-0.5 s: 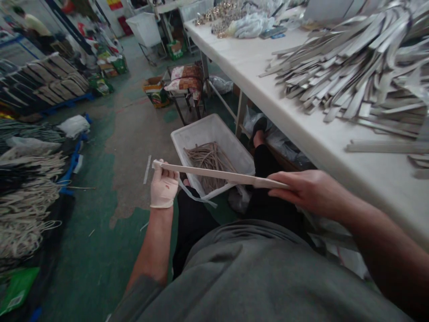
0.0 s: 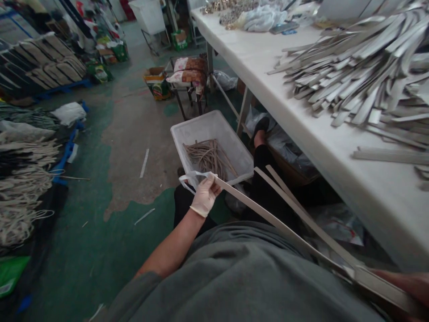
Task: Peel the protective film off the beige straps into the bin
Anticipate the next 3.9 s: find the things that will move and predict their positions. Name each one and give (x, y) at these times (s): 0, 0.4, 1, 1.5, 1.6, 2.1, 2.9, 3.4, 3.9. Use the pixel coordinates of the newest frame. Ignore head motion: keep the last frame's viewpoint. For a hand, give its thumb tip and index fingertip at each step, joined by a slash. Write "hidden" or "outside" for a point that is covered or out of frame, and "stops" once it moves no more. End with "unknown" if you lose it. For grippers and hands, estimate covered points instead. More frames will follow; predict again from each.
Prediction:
beige strap: (268, 217) (274, 221) (228, 184) (216, 177) (213, 171) (227, 184) (237, 193) (232, 184) (243, 196)
beige strap: hidden hidden (253, 197) (248, 194) (241, 188) (239, 188) (246, 188) (242, 198) (282, 207)
translucent film strips: (191, 179) (197, 178) (205, 176) (195, 178) hidden hidden hidden hidden hidden
left hand: (213, 173)/(214, 176) (234, 181)/(231, 184) (230, 185)/(230, 186) (222, 178)/(224, 177) (227, 179)/(228, 178) (229, 186)/(232, 187) (228, 184)/(231, 184) (231, 185)/(237, 185) (223, 176)/(238, 183)

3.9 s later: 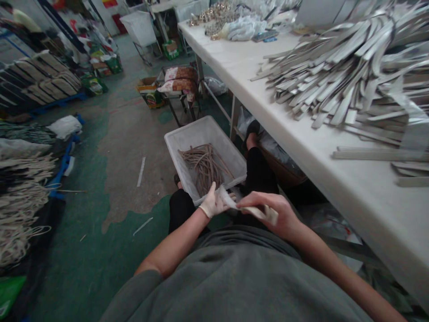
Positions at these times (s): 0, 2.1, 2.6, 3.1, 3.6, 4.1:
beige strap: (231, 202) (207, 163) hidden hidden hidden hidden
beige strap: (263, 213) (263, 189) (366, 204) (357, 207) (247, 171) (247, 189)
translucent film strips: hidden hidden (226, 192) (235, 187) (249, 178) (164, 183)
left hand: (214, 182)/(229, 188) (198, 141)/(198, 144) (206, 188)/(204, 185) unknown
right hand: (246, 209)/(241, 210) (257, 190)/(250, 183) outside/(413, 147) (379, 127)/(396, 135) (240, 179)/(247, 187) (243, 191)/(232, 203)

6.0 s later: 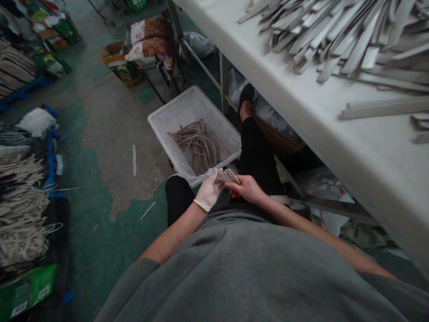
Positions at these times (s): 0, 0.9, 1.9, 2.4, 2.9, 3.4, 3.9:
beige strap: (223, 176) (212, 166) (210, 159) (222, 168) (222, 172) (221, 167) (218, 188)
beige strap: (233, 176) (242, 173) (237, 164) (245, 173) (248, 178) (230, 172) (282, 209)
left hand: (217, 170)/(220, 171) (212, 161)/(216, 160) (219, 158)/(225, 158) (211, 159)/(218, 157) (210, 162)/(219, 158) (213, 162)/(231, 167) (180, 153)/(187, 148)
right hand: (224, 184)/(230, 189) (231, 177)/(237, 188) (230, 170)/(239, 181) (233, 175)/(241, 185) (244, 174)/(233, 169) (229, 171)/(220, 172) (262, 214)/(261, 218)

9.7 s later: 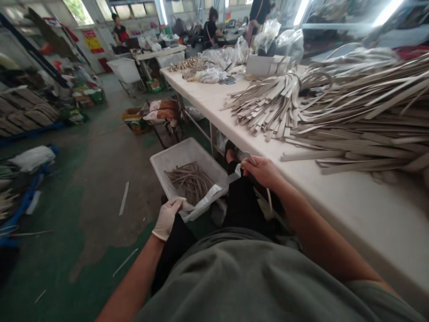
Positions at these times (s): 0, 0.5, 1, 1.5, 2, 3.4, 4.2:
beige strap: (269, 199) (247, 187) (210, 194) (214, 189) (214, 195) (206, 199) (206, 194)
translucent film strips: (208, 199) (180, 197) (202, 219) (212, 203) (212, 212) (190, 190) (192, 185)
left hand: (183, 200)/(184, 201) (166, 192)/(170, 191) (200, 213)/(207, 207) (215, 211)/(216, 213) unknown
right hand: (241, 164)/(244, 172) (231, 177)/(227, 185) (201, 200)/(208, 208) (206, 196)/(205, 202) (210, 201)/(207, 204) (209, 210)/(207, 207) (211, 199)/(207, 185)

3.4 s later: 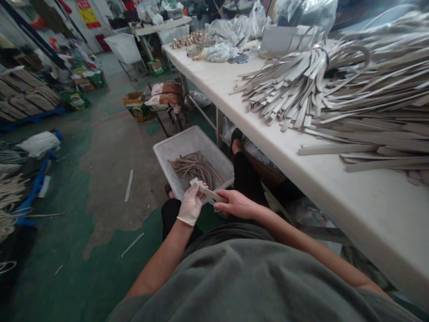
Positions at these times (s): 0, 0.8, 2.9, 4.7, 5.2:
beige strap: (212, 194) (212, 189) (233, 211) (208, 185) (221, 199)
left hand: (197, 183)/(199, 185) (196, 186)/(202, 183) (212, 191)/(218, 187) (210, 187)/(215, 186) (201, 190)/(217, 193)
right hand: (215, 206)/(213, 203) (218, 195)/(214, 179) (264, 205)/(253, 196) unknown

